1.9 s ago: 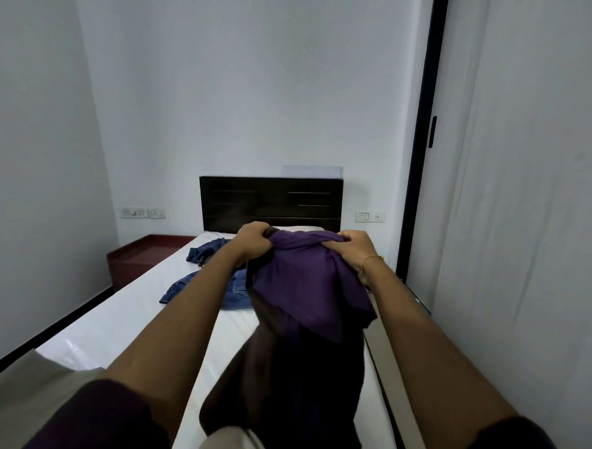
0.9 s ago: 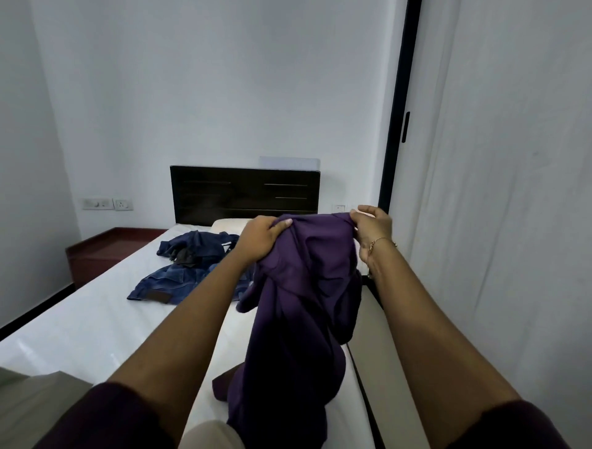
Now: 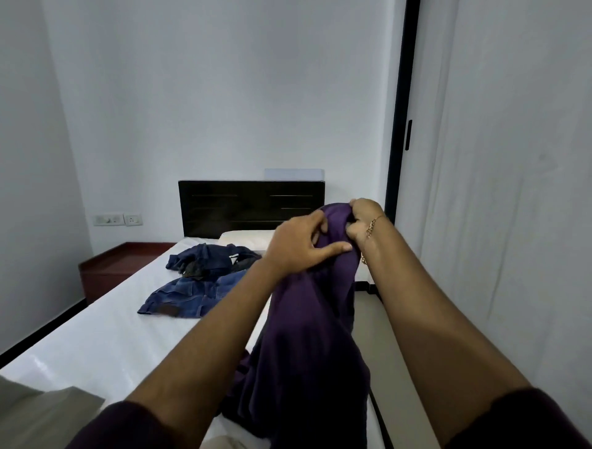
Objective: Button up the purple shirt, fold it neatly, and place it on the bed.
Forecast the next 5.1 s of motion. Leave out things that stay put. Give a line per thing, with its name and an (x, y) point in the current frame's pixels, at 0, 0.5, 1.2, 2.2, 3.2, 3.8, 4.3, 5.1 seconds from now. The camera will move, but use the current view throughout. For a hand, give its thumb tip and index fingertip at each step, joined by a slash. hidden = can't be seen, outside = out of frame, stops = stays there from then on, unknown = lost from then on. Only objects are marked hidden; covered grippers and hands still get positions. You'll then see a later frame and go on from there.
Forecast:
purple shirt with brown lining: (310, 338) (346, 295) (510, 339) (381, 337) (368, 354) (388, 368) (411, 350) (240, 346)
left hand: (354, 246)/(323, 235) (348, 188)/(347, 192) (422, 216)/(437, 227) (360, 236)/(353, 233) (297, 229)/(292, 244) (337, 273)/(318, 265) (392, 251)/(390, 266) (154, 326)/(146, 325)
right hand: (350, 210)/(347, 205) (413, 171)/(404, 178) (560, 183)/(546, 190) (413, 269)/(406, 264) (439, 268)/(426, 264) (474, 253)/(470, 253) (497, 227)/(483, 229) (215, 286)/(211, 285)

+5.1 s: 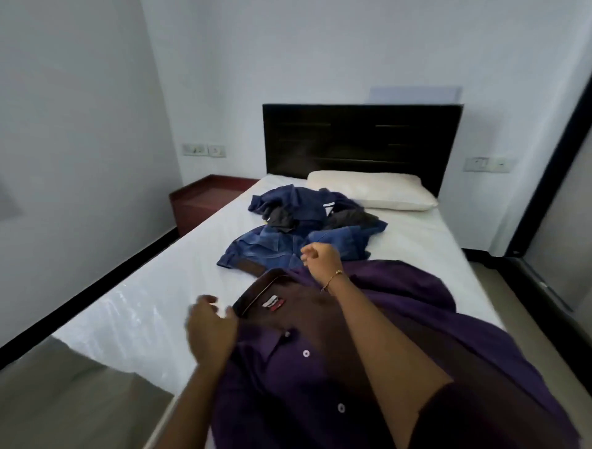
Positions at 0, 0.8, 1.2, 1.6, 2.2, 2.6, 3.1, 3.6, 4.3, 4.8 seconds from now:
purple shirt with brown lining: (347, 361) (348, 368) (340, 365) (340, 362) (354, 355) (354, 354) (354, 354) (353, 355) (356, 355) (361, 362)
left hand: (227, 311)/(218, 306) (305, 340)/(279, 319) (292, 349)/(295, 342) (291, 335)/(284, 331) (297, 328)/(295, 327) (304, 331)/(306, 336) (298, 331)/(304, 331) (297, 332)/(297, 327) (293, 331)/(283, 328) (294, 337)/(289, 333)
right hand: (310, 257)/(303, 254) (322, 308)/(317, 301) (316, 292)/(321, 282) (302, 269)/(302, 262) (306, 324)/(317, 309) (310, 324)/(320, 304) (307, 330)/(316, 305) (304, 331)/(308, 304) (301, 331)/(311, 310) (332, 326)/(329, 314)

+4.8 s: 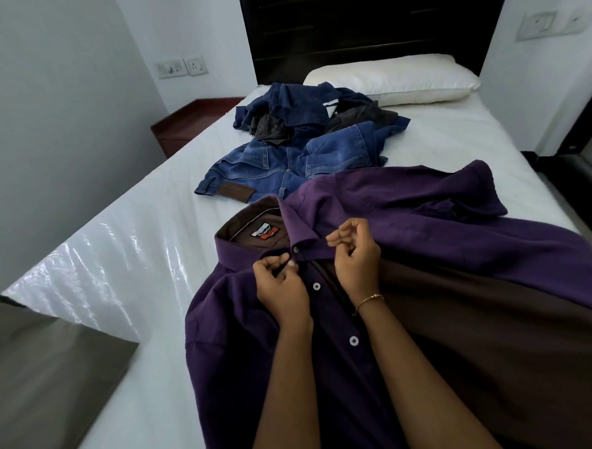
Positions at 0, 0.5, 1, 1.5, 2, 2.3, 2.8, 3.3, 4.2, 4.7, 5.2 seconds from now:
purple shirt with brown lining: (384, 287) (386, 314) (374, 311) (372, 307) (371, 312) (371, 311) (374, 311) (380, 320) (417, 352) (425, 358) (430, 360)
left hand: (293, 264)/(283, 259) (312, 289)/(309, 289) (339, 272)/(341, 269) (342, 275)/(340, 267) (337, 274)/(326, 263) (345, 264)/(330, 260) (340, 268)/(331, 258) (337, 270)/(333, 252) (416, 317)/(416, 322) (433, 323)/(439, 322) (436, 323)/(434, 315)
right hand: (343, 245)/(338, 230) (356, 256)/(349, 255) (341, 258)/(334, 245) (343, 266)/(341, 249) (343, 267)/(346, 249) (338, 267)/(344, 248) (344, 262)/(350, 243) (401, 287)/(393, 276) (429, 316)/(419, 310) (446, 315)/(434, 306) (451, 314)/(438, 318)

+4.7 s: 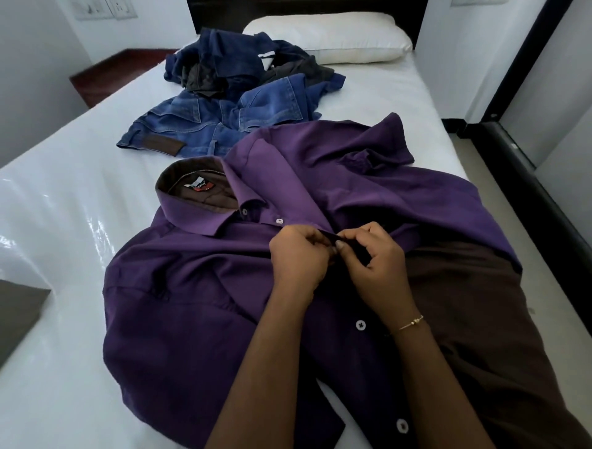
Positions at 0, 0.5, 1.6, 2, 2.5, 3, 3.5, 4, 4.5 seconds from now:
purple shirt with brown lining: (324, 278) (328, 279) (328, 279) (323, 273) (331, 272) (332, 274) (340, 274) (343, 275) (345, 277)
left hand: (332, 249)/(335, 248) (335, 249)/(330, 240) (314, 243)/(323, 232) (265, 211)/(264, 196) (307, 238)/(295, 234) (331, 270)/(329, 255) (348, 273)/(336, 265) (355, 258)/(352, 247) (360, 257)/(359, 245)
right hand: (341, 240)/(335, 236) (347, 241)/(337, 245) (354, 266)/(344, 256) (363, 241)/(357, 237) (373, 254)/(364, 240) (344, 273)/(341, 259) (350, 263)/(350, 258) (359, 251)/(359, 243) (366, 246)/(367, 236)

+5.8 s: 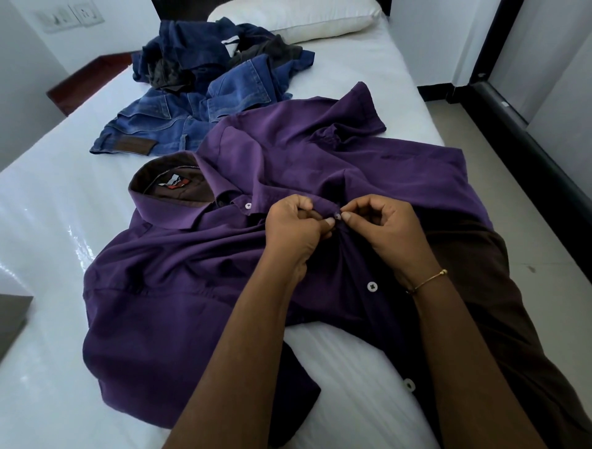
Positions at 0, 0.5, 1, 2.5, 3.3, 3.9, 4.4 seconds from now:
left hand: (331, 223)/(318, 210) (337, 215)/(326, 209) (341, 220)/(334, 213) (325, 219)/(322, 210) (329, 238)/(316, 230) (326, 232)/(320, 227) (329, 219)/(331, 221)
right hand: (341, 215)/(340, 210) (338, 216)/(338, 211) (342, 213)/(338, 208) (336, 217)/(335, 216) (337, 214)/(342, 215) (330, 227)/(331, 220) (337, 219)/(335, 214)

